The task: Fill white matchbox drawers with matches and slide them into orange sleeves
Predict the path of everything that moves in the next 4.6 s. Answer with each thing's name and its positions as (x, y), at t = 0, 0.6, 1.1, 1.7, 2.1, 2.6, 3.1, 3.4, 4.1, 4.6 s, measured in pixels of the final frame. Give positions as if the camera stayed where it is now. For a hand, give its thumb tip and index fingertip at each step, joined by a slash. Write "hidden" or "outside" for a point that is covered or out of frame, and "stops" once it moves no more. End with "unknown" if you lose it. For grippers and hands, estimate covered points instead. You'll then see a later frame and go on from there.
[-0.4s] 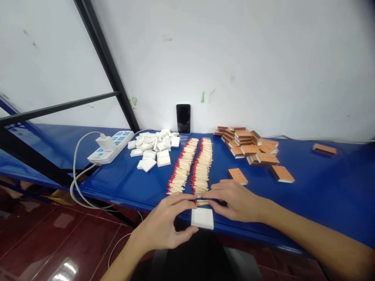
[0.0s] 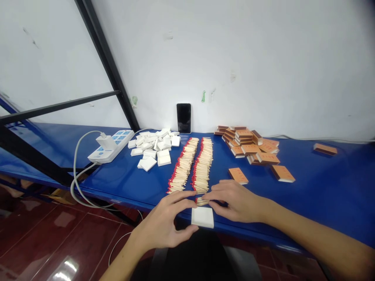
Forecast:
right hand: (211, 203)/(202, 204) (210, 200)/(200, 198) (209, 201)/(201, 198) (210, 200)/(201, 199) (209, 200)/(200, 199) (211, 191)/(207, 194) (209, 192)/(207, 195) (207, 190)/(204, 190) (209, 188)/(206, 190) (212, 197)/(208, 198)

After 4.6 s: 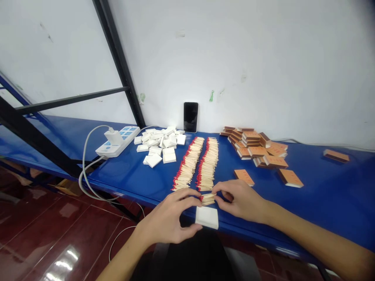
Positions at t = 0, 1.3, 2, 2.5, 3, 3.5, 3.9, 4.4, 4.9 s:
white matchbox drawer: (207, 217) (204, 235) (204, 234) (204, 233) (204, 233) (205, 224) (206, 228) stops
left hand: (199, 227)/(204, 209) (195, 239)/(204, 223) (196, 244)/(203, 222) (196, 244)/(203, 222) (198, 251)/(204, 221) (196, 233)/(204, 210) (198, 239)/(206, 216) (196, 237)/(204, 214) (194, 238)/(203, 217)
right hand: (217, 197)/(213, 198) (214, 194)/(213, 198) (215, 197)/(214, 200) (215, 194)/(215, 198) (216, 195)/(215, 199) (216, 199)/(212, 204) (215, 200)/(211, 205) (215, 199)/(209, 202) (215, 200)/(208, 201)

